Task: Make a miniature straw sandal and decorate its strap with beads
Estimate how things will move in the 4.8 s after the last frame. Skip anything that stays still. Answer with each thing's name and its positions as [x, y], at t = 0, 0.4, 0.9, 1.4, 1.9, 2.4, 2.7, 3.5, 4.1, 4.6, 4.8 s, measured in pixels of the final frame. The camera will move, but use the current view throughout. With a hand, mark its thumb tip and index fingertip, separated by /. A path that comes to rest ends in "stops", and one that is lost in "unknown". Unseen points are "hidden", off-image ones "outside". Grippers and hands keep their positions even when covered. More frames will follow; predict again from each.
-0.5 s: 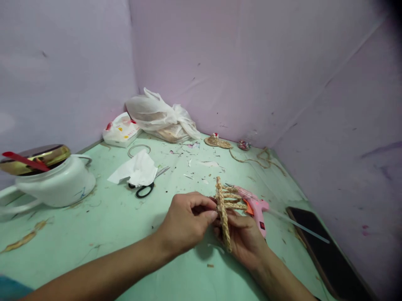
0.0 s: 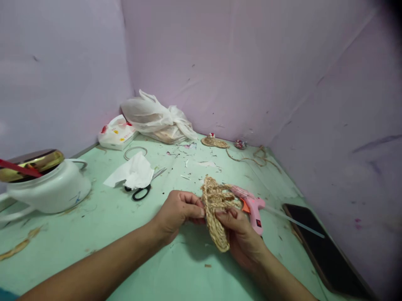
miniature woven straw sandal with plain straps: [217, 212] [214, 206] [211, 204] [212, 201] [212, 202] [211, 203] [212, 207] [209, 208] [208, 210] [208, 209] [209, 205]
left hand: [207, 214]/[204, 212] [204, 212]/[210, 209] [208, 215]/[213, 212] [209, 215]/[214, 218] [208, 216]/[213, 218] [210, 214]/[214, 214] [208, 211]/[212, 211] [211, 200]/[211, 179] [212, 194]/[211, 189] [212, 195]/[212, 194] [210, 193]/[208, 191]
right hand: [214, 211]/[211, 207] [217, 206]/[211, 196] [212, 208]/[211, 213] [214, 214]/[214, 219] [215, 216]/[217, 221] [216, 210]/[217, 207] [220, 200]/[215, 201] [214, 209]/[215, 197] [214, 211]/[213, 198] [214, 210]/[218, 193] [214, 208]/[214, 197]

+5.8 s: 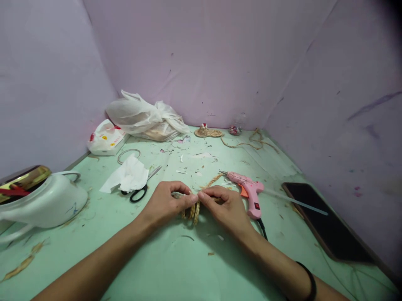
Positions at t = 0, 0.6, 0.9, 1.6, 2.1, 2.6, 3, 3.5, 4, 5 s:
miniature woven straw sandal with plain straps: [193, 207] [192, 205] [196, 201] [198, 196] [193, 206] [193, 207] [194, 207] [192, 207] [192, 210] [193, 200]
left hand: [198, 196]/[193, 199] [193, 194]/[191, 198] [191, 200]/[196, 192] [185, 186]/[186, 190] [175, 216]/[178, 205] [182, 217]/[186, 208] [181, 218]/[182, 212] [175, 203]/[177, 195] [213, 189]/[214, 187] [176, 210]/[192, 180]
right hand: [199, 193]/[197, 196] [201, 193]/[198, 199] [208, 188]/[203, 197] [205, 212]/[200, 185] [205, 221]/[200, 208] [205, 220]/[203, 215] [205, 219]/[204, 216] [206, 219]/[205, 221] [205, 223]/[205, 224] [204, 216]/[197, 201]

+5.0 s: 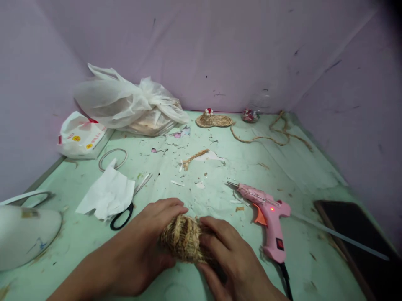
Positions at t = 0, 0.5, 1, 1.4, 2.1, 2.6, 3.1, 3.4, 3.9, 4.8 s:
left hand: [165, 254]/[187, 213] [164, 255]/[182, 209] [154, 243]/[161, 221] [164, 263]/[170, 237] [172, 252]/[183, 244] [168, 250]/[183, 245] [168, 249]/[180, 243] [169, 255]/[170, 253] [172, 258]/[177, 242] [162, 254]/[185, 224]
right hand: [205, 261]/[195, 242] [203, 253]/[197, 239] [202, 263]/[194, 245] [198, 270]/[194, 251] [195, 262]/[189, 251] [200, 257]/[188, 244] [200, 259]/[191, 246] [199, 267]/[192, 254] [197, 266]/[195, 254] [201, 260]/[202, 252]

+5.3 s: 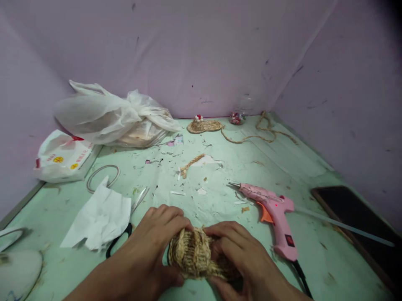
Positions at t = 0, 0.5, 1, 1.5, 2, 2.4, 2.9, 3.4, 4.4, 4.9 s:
miniature woven straw sandal with plain straps: [198, 254] [196, 252] [202, 253] [214, 280] outside outside outside outside outside outside
left hand: [171, 274]/[192, 239] [177, 270]/[192, 231] [186, 276]/[189, 232] [152, 257]/[154, 232] [110, 283]/[173, 244] unknown
right hand: [216, 276]/[215, 263] [220, 280]/[213, 265] [218, 281]/[213, 275] [227, 274]/[228, 252] outside [207, 277]/[215, 278] [245, 235]/[240, 223] [212, 248]/[199, 224] [213, 256]/[203, 258] [214, 255]/[209, 258]

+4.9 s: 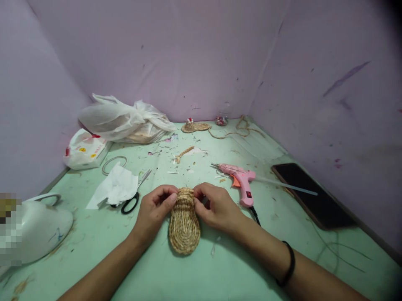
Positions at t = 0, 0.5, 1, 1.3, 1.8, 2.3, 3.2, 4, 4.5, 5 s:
miniature woven straw sandal with plain straps: [184, 222] [183, 222] [181, 211] [179, 207] [176, 208] [180, 222] [189, 218] [186, 219] [185, 218] [183, 208]
left hand: [178, 194]/[178, 196] [178, 195]/[179, 197] [185, 232]/[193, 227] [194, 246]/[199, 243] [191, 239]/[196, 238] [178, 199]/[179, 204] [182, 197]/[179, 200] [184, 194]/[182, 202] [185, 193]/[181, 196] [165, 184]/[164, 191]
right hand: [196, 201]/[193, 202] [196, 199]/[191, 199] [191, 202]/[192, 200] [186, 199]/[187, 189] [187, 202]/[186, 191] [188, 201]/[182, 199] [193, 192]/[200, 201] [190, 196]/[192, 197] [193, 195]/[191, 194] [224, 172]/[225, 188]

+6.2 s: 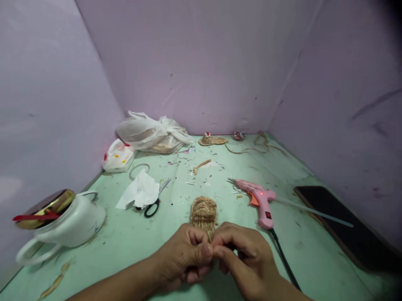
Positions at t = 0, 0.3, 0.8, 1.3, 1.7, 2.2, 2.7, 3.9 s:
miniature woven straw sandal with plain straps: [203, 220] [203, 220] [203, 220] [202, 230] [199, 221] [197, 220] [199, 221] [200, 221]
left hand: [214, 243]/[202, 258] [213, 239]/[207, 258] [169, 185]/[165, 203] [161, 202]/[159, 204] [160, 199]/[163, 199] [183, 199]/[185, 201] [186, 198]/[185, 213] [184, 196]/[183, 205]
right hand: [213, 247]/[212, 259] [215, 242]/[214, 256] [241, 251]/[245, 274] [205, 238]/[221, 246] [202, 227]/[209, 221] [201, 225]/[198, 211] [204, 226]/[198, 207] [203, 224]/[202, 204]

